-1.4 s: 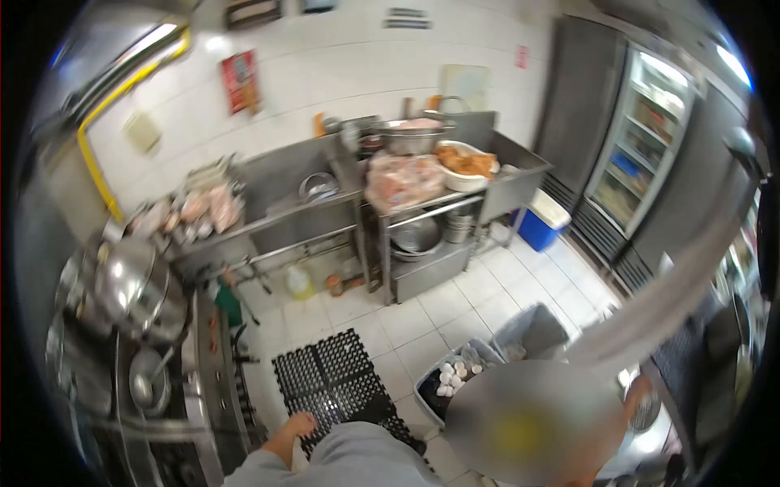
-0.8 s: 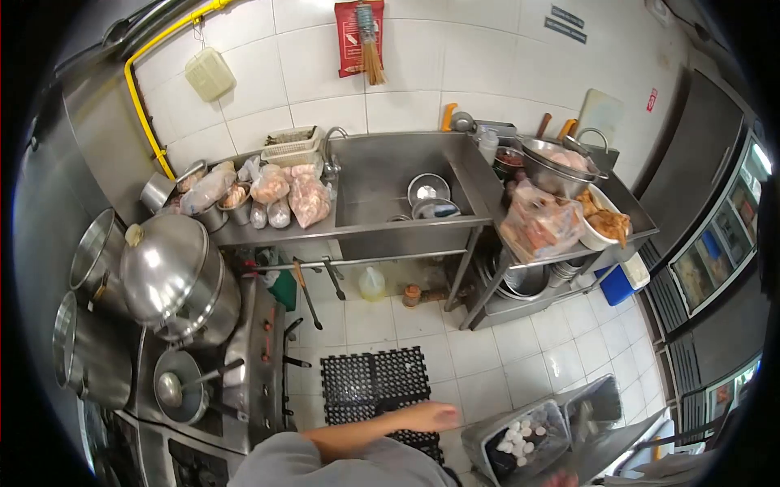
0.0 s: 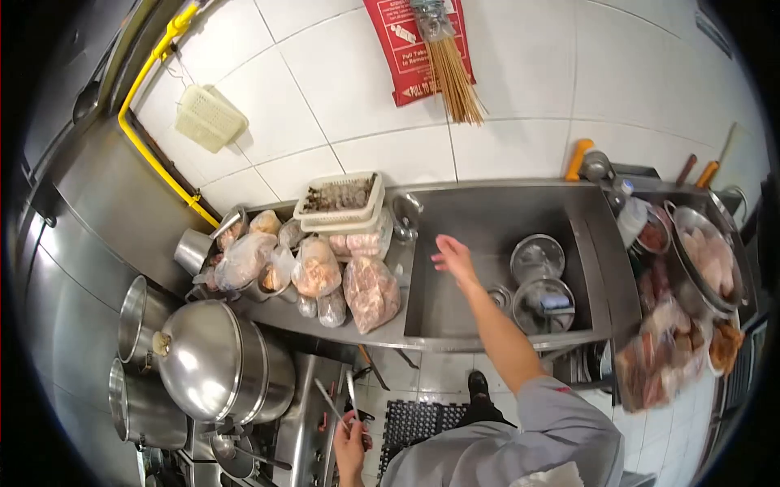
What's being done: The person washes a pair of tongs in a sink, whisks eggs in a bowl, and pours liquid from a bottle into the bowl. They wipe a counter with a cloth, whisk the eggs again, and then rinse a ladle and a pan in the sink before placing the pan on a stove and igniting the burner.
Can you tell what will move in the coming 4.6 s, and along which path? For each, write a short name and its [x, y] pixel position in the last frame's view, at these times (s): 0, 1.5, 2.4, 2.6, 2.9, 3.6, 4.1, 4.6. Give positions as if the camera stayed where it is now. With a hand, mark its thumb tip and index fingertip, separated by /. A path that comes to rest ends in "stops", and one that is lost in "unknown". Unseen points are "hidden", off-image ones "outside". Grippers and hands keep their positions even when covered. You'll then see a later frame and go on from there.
metal tongs: [340, 401] [470, 261] [479, 269] [475, 261] [477, 265] [471, 264] [474, 269] [451, 265]
blue and green scouring sponge: [555, 302] [459, 267] [464, 273] [462, 275] [464, 274] [457, 272] [461, 270] [471, 286]
left hand: [360, 423]/[356, 415] [460, 288]/[457, 269] [466, 273]/[482, 286] [464, 265]/[479, 279] [465, 268]/[478, 284] [461, 273]/[474, 289] [459, 272]/[473, 289] [458, 283]/[451, 290]
right hand: [438, 239]/[438, 236] [466, 262]/[464, 258] [476, 260]/[471, 267] [475, 257]/[470, 263] [472, 253]/[466, 255] [468, 258]/[463, 261] [468, 252]/[463, 254] [477, 261]/[471, 263]

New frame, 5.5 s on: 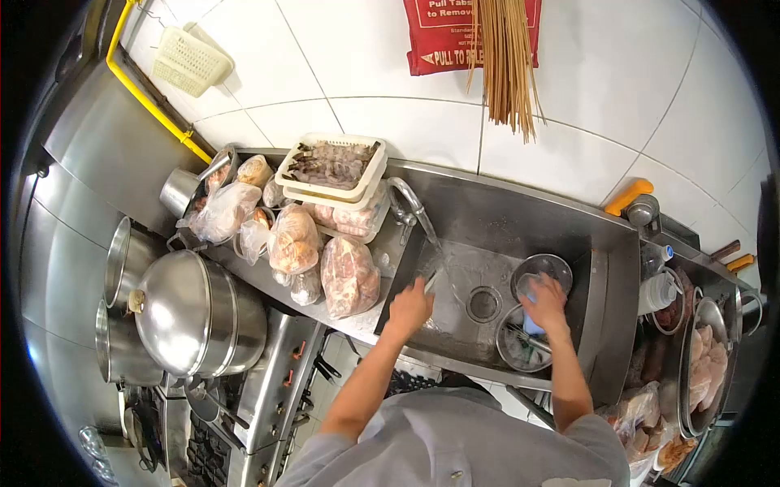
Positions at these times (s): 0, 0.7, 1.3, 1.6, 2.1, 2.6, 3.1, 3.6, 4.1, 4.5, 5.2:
metal tongs: [430, 282] [448, 256] [416, 253] [462, 306] outside outside outside outside hidden hidden hidden
left hand: [433, 296]/[421, 289] [445, 265]/[442, 251] [397, 238]/[401, 236] [416, 218]/[412, 204] [429, 444]/[437, 435] outside outside outside outside stops
right hand: [524, 284]/[528, 271] [441, 237]/[433, 231] [427, 269]/[428, 258] [484, 311]/[481, 304] [438, 474]/[443, 466] outside outside unknown

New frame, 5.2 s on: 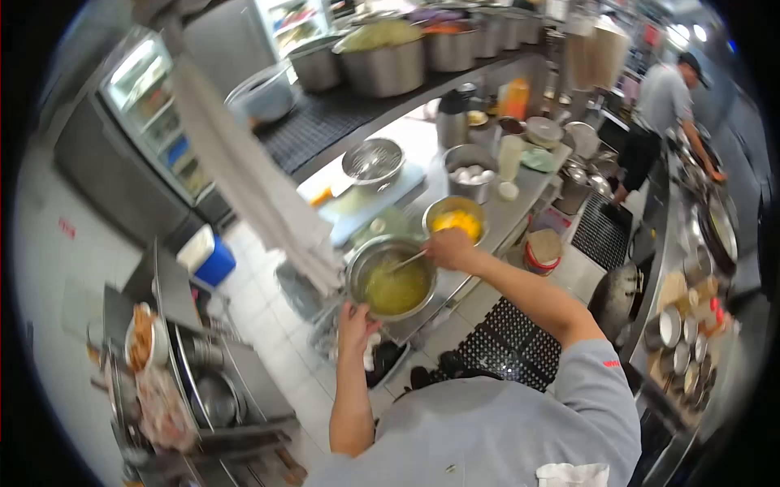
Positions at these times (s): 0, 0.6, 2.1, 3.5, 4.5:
metal tongs: [409, 261] [398, 262] [377, 263] [283, 331] [282, 339]
large steel mixing bowl: [391, 278] [388, 279] [374, 287] [281, 352] [277, 351]
left hand: [366, 306]/[361, 299] [363, 302]/[360, 298] [347, 312]/[348, 309] [274, 380]/[274, 377] [269, 376]/[269, 373]
right hand: [427, 266]/[424, 266] [418, 257]/[413, 258] [400, 262]/[396, 262] [299, 322]/[294, 327] [286, 327]/[283, 328]

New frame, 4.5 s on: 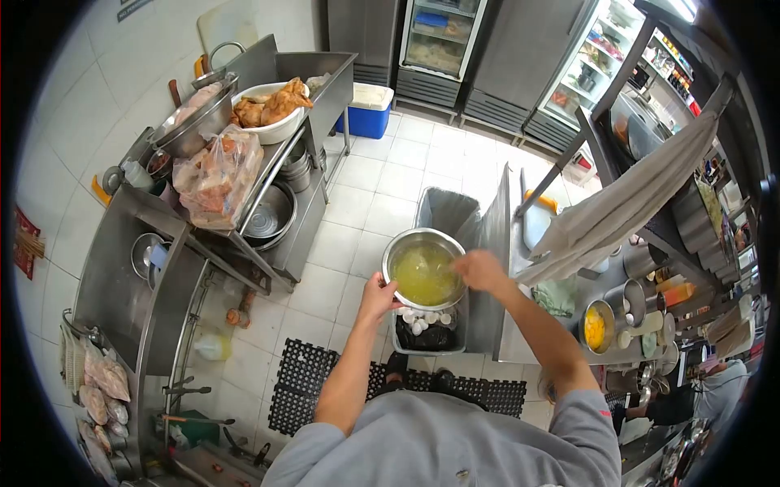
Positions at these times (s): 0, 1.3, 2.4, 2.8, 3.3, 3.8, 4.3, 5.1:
metal tongs: [444, 268] [456, 248] [545, 321] hidden hidden hidden hidden hidden
large steel mixing bowl: [425, 269] [430, 263] [441, 272] [462, 289] [522, 335] [554, 329] [594, 330] [543, 323]
translucent squeeze bottle: [650, 324] [650, 324] [650, 324] [650, 324] [650, 324] [662, 326] [554, 363] [462, 325]
left hand: [398, 280]/[396, 276] [401, 276]/[399, 271] [408, 283]/[406, 279] [424, 300]/[424, 290] [490, 338]/[488, 332] [529, 337]/[522, 334] [569, 374]/[550, 342] [468, 342]/[464, 310]
right hand: [461, 265]/[455, 262] [473, 261]/[466, 259] [564, 339]/[558, 337] [600, 225]/[595, 222] [633, 268]/[635, 263] [663, 327]/[675, 320] [582, 386]/[590, 361] [563, 341]/[568, 338]

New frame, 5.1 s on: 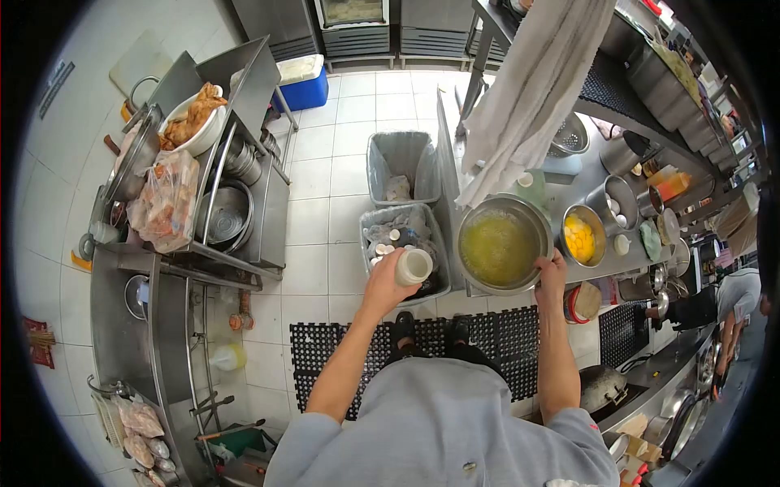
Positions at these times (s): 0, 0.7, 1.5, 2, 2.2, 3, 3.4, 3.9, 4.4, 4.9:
large steel mixing bowl: [505, 245] [624, 244] [673, 212] [672, 201] [672, 200] [662, 194] [662, 194] [668, 197] [672, 200] [675, 205]
translucent squeeze bottle: [411, 268] [547, 247] [630, 226] [628, 220] [628, 221] [619, 222] stops
left hand: [419, 285]/[405, 251] [554, 272]/[552, 225] [634, 245]/[631, 209] [629, 240]/[624, 205] [628, 241]/[623, 207] [624, 243]/[616, 207] [623, 240]/[616, 209] [623, 246]/[615, 209] [626, 244]/[617, 211] [625, 240]/[617, 204]
right hand: [537, 261]/[542, 257] [647, 269]/[653, 262] [692, 226]/[696, 226] [693, 215]/[699, 218] [693, 214]/[699, 216] [686, 206]/[691, 209] [684, 209]/[690, 213] [688, 213]/[693, 221] [690, 225]/[696, 233] [687, 238]/[690, 248]

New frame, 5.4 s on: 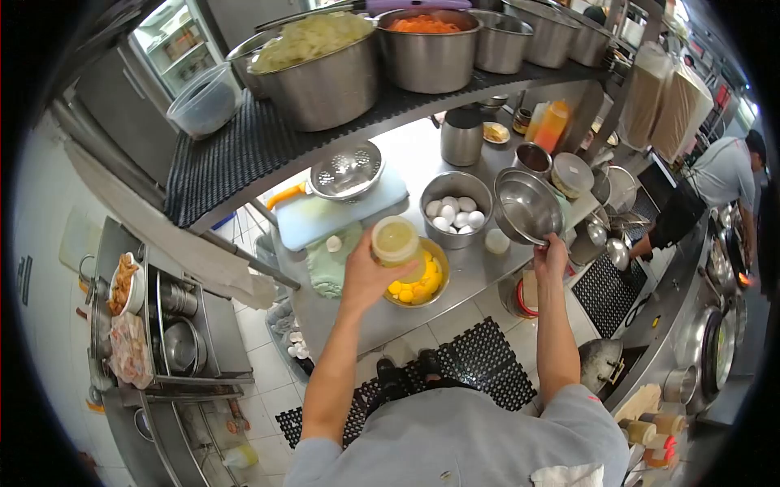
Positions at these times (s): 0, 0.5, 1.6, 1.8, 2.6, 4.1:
translucent squeeze bottle: [396, 245] [388, 252] [171, 431] [155, 452] [125, 468] [145, 482]
white squeeze bottle cap: [497, 241] [497, 241] [153, 436] [138, 457] [114, 466] [142, 479]
left hand: [414, 263]/[389, 227] [404, 267]/[378, 232] [182, 437]/[162, 421] [162, 454]/[145, 443] [124, 462]/[121, 466] [143, 477]/[143, 483]
right hand: [548, 230]/[551, 235] [501, 251]/[519, 245] [160, 442]/[144, 437] [142, 459]/[134, 460] [117, 465]/[111, 461] outside/[139, 486]

